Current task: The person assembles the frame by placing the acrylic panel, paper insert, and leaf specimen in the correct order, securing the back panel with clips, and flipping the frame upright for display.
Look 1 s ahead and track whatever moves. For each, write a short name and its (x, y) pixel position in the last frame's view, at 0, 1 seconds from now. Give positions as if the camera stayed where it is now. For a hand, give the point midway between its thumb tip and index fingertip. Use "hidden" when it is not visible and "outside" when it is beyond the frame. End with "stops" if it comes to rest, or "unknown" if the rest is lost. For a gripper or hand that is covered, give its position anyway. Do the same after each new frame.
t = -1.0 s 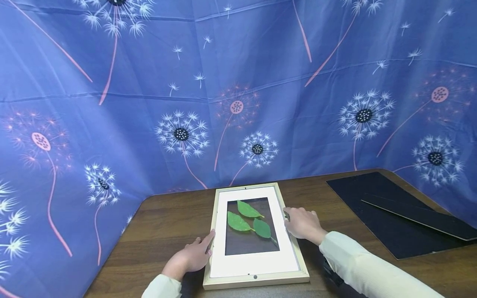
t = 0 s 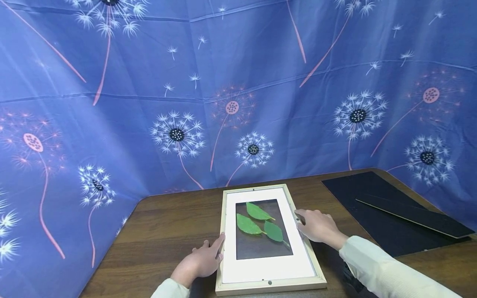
right hand: (302, 220) (347, 213)

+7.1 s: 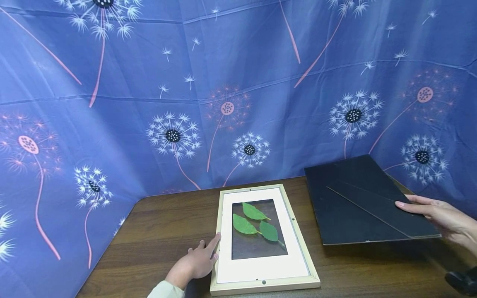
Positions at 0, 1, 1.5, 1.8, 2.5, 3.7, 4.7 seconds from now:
black back panel with stand: (362, 199) (320, 202) (302, 207) (292, 213) (272, 224) (259, 228) (258, 230)
right hand: (412, 198) (365, 198) (343, 203) (330, 208) (307, 218) (294, 227) (293, 233)

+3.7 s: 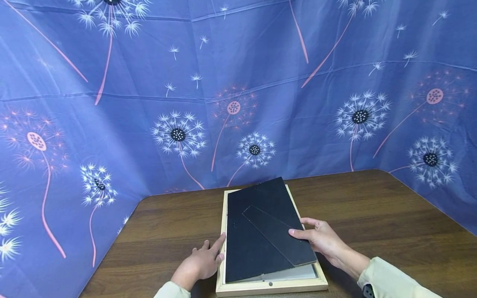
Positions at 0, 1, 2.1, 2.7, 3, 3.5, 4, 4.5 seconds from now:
light wooden picture frame with leaves: (265, 235) (265, 235) (265, 235) (265, 235) (265, 235) (274, 233) (279, 230) (279, 231)
black back panel with stand: (265, 229) (264, 231) (265, 233) (265, 233) (265, 233) (274, 231) (279, 229) (279, 229)
left hand: (227, 249) (227, 249) (227, 249) (228, 249) (228, 249) (238, 247) (243, 245) (244, 245)
right hand: (301, 229) (299, 234) (298, 231) (296, 231) (298, 231) (307, 228) (312, 225) (304, 232)

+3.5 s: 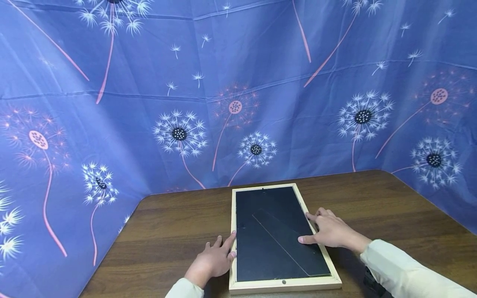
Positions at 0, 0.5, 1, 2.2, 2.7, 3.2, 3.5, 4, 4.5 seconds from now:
right hand: (309, 228) (313, 226) (305, 233) (291, 262) (290, 264) (291, 260) stops

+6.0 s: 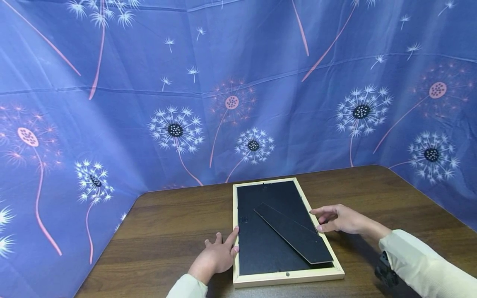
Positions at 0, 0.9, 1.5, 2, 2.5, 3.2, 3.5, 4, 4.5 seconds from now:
right hand: (321, 223) (321, 224) (320, 225) (321, 225) (313, 209) (309, 206) stops

